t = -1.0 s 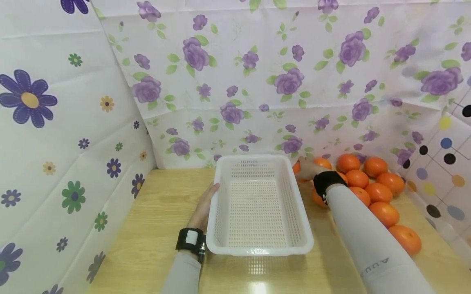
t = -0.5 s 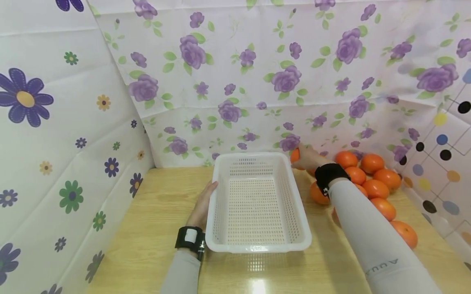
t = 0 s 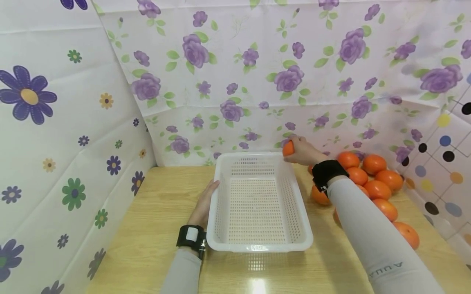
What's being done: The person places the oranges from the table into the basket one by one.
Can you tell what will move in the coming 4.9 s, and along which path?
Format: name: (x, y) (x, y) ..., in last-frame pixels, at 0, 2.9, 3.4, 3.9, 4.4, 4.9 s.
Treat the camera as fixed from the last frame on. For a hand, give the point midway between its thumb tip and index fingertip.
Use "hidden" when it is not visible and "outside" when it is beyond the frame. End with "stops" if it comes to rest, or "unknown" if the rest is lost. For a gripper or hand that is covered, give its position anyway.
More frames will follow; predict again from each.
orange: (290, 149) (241, 177) stops
right hand: (280, 150) (235, 176) (233, 174) (232, 174) (231, 172) (232, 168)

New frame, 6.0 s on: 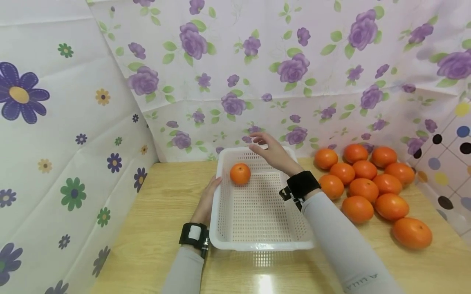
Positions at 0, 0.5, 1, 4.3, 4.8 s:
right hand: (247, 140) (267, 131) (293, 132) unknown

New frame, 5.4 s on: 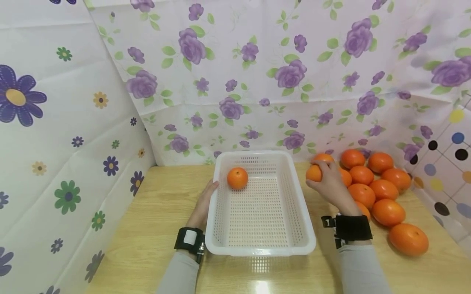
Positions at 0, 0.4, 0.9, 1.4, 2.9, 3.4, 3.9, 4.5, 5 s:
orange: (315, 174) (312, 164) (288, 155) (265, 154) (259, 173) (257, 176) stops
right hand: (305, 171) (301, 160) (278, 152) (256, 152) (250, 172) (250, 173) (250, 174) (250, 167) (252, 160)

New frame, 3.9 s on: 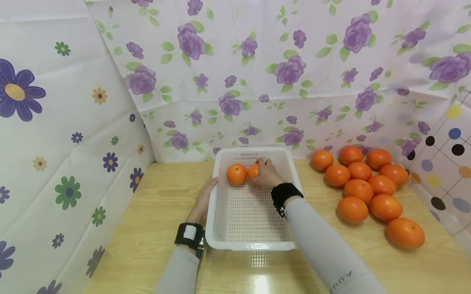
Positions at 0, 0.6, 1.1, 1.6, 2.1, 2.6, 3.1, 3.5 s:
right hand: (249, 170) (249, 164) (251, 157) (254, 145) (256, 139) (259, 133) (266, 128) (277, 126)

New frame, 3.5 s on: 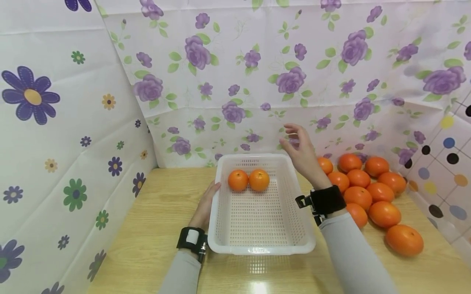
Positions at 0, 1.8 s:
right hand: (279, 133) (328, 155)

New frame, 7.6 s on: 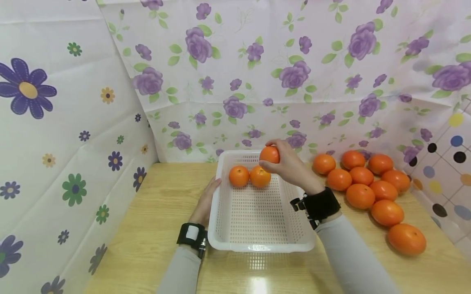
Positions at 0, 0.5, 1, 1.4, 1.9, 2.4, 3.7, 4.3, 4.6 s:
orange: (269, 158) (253, 167) (244, 179) (240, 186) (237, 196) (235, 195) (236, 197) (247, 227) (247, 227)
right hand: (261, 154) (244, 164) (234, 176) (230, 186) (228, 195) (229, 194) (229, 184) (235, 169) (239, 161)

